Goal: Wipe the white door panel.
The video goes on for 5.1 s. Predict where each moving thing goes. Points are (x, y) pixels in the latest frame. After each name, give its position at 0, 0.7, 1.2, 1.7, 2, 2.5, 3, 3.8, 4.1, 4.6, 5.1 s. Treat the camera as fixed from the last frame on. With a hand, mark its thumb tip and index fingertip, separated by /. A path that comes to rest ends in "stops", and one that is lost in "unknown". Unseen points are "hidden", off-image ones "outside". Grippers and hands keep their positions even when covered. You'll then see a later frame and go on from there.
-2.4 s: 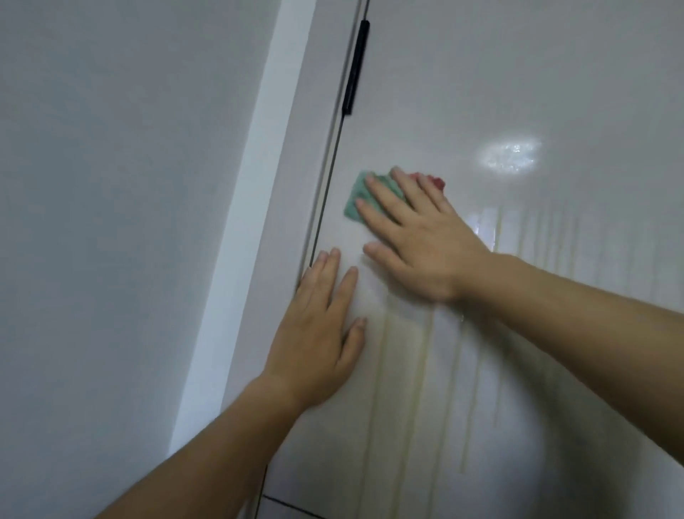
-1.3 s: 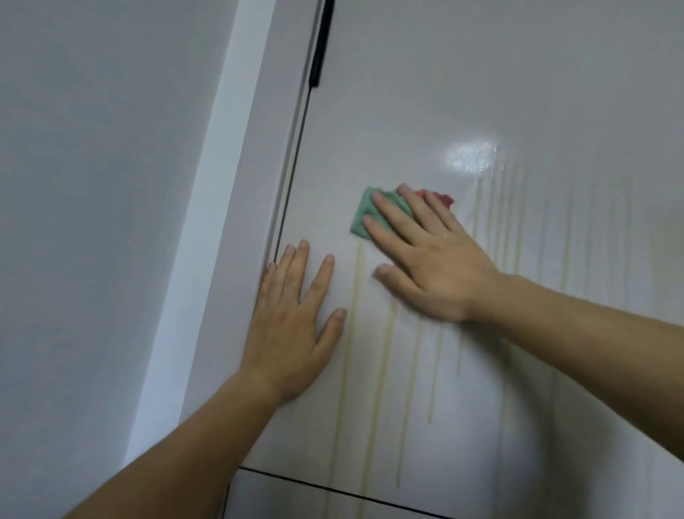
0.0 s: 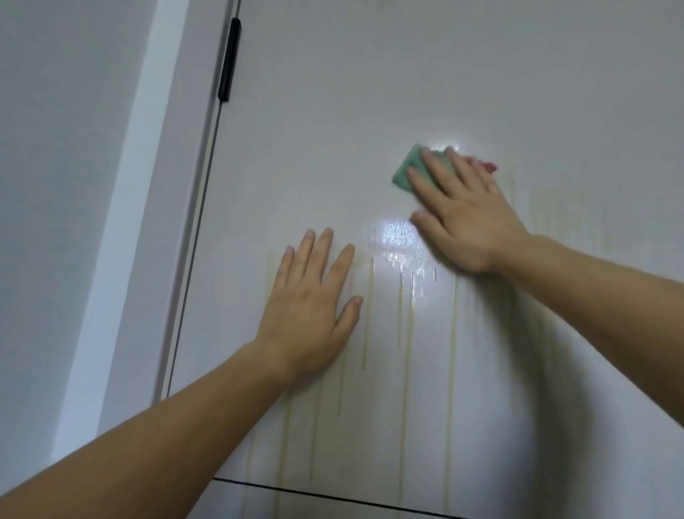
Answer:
green and pink cleaning cloth: (435, 168) (483, 193) (545, 188) (550, 231) (608, 224) outside outside outside outside outside (633, 304)
left hand: (354, 294)/(344, 246) (361, 296)/(342, 251) (463, 306)/(452, 255) (463, 309)/(450, 261) (468, 311)/(448, 262) (548, 328)/(529, 279) (555, 335)/(527, 280) (561, 370)/(533, 311) (564, 370)/(534, 310) (560, 399)/(540, 337) (509, 343)/(500, 288)
right hand: (416, 209)/(413, 165) (466, 237)/(461, 190) (508, 227)/(514, 177) (529, 286)/(519, 233) (559, 258)/(577, 208) (663, 225)/outside outside (635, 354)/outside (659, 443)/outside outside (574, 337)/(603, 288)

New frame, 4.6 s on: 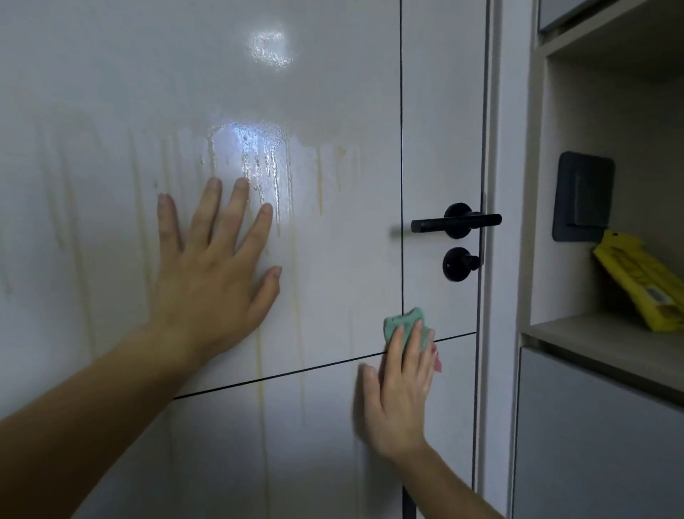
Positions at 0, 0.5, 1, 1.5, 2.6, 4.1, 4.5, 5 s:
green and pink cleaning cloth: (410, 336) (326, 158) (329, 120) (263, 93) (10, 68) outside outside outside
left hand: (268, 263)/(253, 205) (205, 214)/(196, 150) (171, 216)/(152, 144) (94, 227)/(79, 162) outside outside outside outside
right hand: (372, 358)/(404, 322) (275, 198)/(308, 145) (289, 154)/(312, 103) (209, 128)/(244, 69) outside outside outside outside

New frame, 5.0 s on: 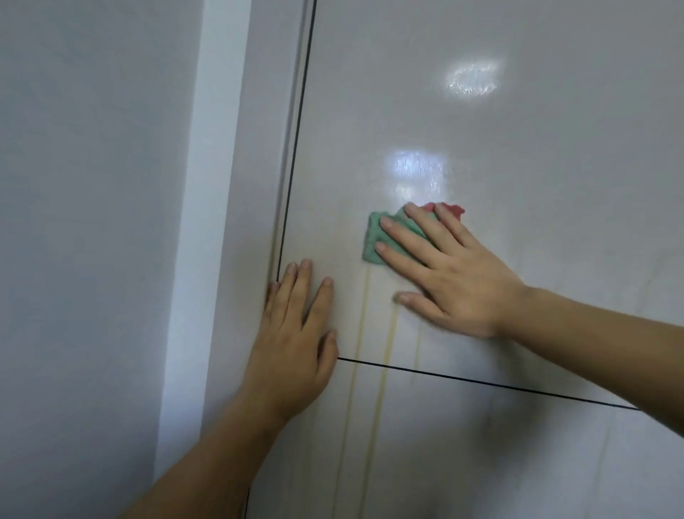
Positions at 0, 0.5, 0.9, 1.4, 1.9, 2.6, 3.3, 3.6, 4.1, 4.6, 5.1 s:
green and pink cleaning cloth: (406, 228) (344, 252) (419, 265) (562, 229) (650, 244) outside outside outside outside (669, 307) (577, 377)
left hand: (329, 329)/(323, 278) (323, 356)/(319, 303) (331, 342)/(317, 300) (395, 328)/(383, 276) (507, 333)/(503, 279) (553, 331)/(546, 280) (598, 362)/(585, 308) (597, 361)/(585, 307) (535, 353)/(520, 297) (524, 353)/(520, 300) (494, 357)/(485, 301)
right hand: (397, 284)/(383, 233) (355, 297)/(326, 260) (410, 314)/(397, 265) (517, 268)/(536, 219) (595, 272)/(630, 227) outside outside (656, 440)/(673, 393) (667, 357)/outside (608, 331)/(645, 291) (541, 416)/(551, 367)

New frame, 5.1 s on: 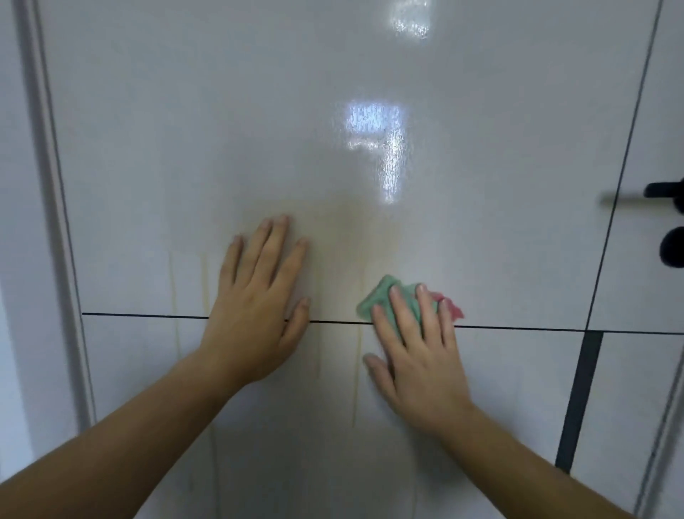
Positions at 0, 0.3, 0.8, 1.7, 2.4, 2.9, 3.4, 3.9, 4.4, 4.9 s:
green and pink cleaning cloth: (403, 303) (414, 199) (329, 242) (208, 272) (116, 272) (167, 289) (327, 298) (519, 319) (638, 344) (637, 380)
left hand: (302, 293)/(295, 238) (257, 295)/(246, 243) (189, 301)/(173, 248) (145, 352)/(123, 301) (142, 387)/(122, 336) (146, 385)/(122, 335) (241, 371)/(241, 319) (363, 394)/(365, 345) (427, 404)/(424, 350) (466, 407)/(470, 357)
right hand: (370, 345)/(380, 296) (369, 236)/(395, 185) (295, 291)/(305, 237) (203, 328)/(185, 279) (133, 317)/(97, 280) (170, 337)/(146, 294) (287, 339)/(302, 291) (480, 343)/(510, 306) (587, 347)/(629, 325) (588, 387)/(629, 366)

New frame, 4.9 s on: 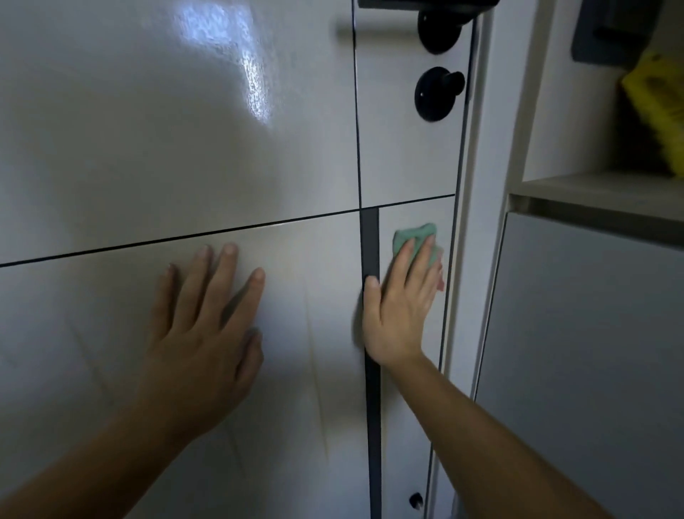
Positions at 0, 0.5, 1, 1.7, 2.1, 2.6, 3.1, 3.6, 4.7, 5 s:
green and pink cleaning cloth: (418, 250) (375, 258) (344, 234) (255, 238) (166, 256) (13, 367) outside outside outside outside
left hand: (250, 326)/(245, 270) (248, 327)/(243, 271) (175, 350)/(157, 282) (61, 382)/(28, 313) outside outside outside outside outside outside
right hand: (378, 270)/(414, 239) (336, 290)/(363, 244) (292, 265)/(327, 220) (209, 273)/(241, 222) (116, 297)/(147, 239) (7, 433)/outside outside outside outside outside

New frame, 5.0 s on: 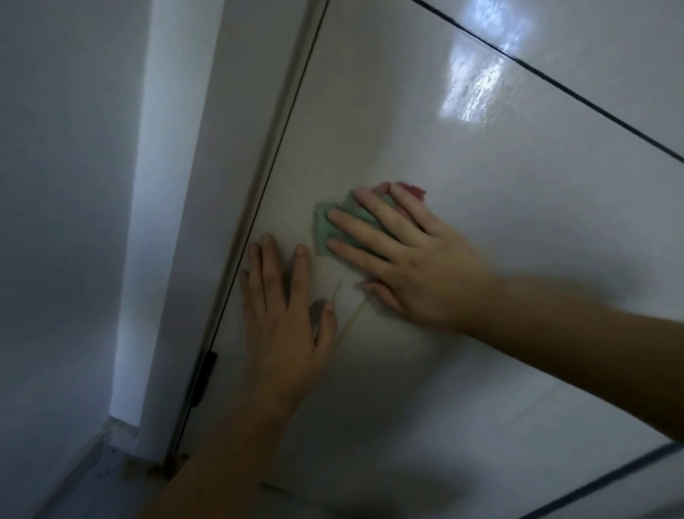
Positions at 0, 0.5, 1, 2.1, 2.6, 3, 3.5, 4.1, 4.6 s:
green and pink cleaning cloth: (361, 219) (445, 220) (638, 285) outside outside outside (672, 449) (676, 457) (589, 420)
left hand: (322, 299)/(297, 246) (351, 301)/(332, 250) (402, 330)/(402, 276) (628, 359)/(651, 314) (662, 372)/outside (634, 386)/(660, 345) (623, 395)/(662, 355) (554, 417)/(593, 376) (513, 406)/(548, 367)
right hand: (366, 271)/(340, 225) (420, 266)/(415, 213) (567, 301)/(618, 269) outside outside outside (623, 441)/(656, 427) (632, 441)/(665, 439) (542, 426)/(576, 403)

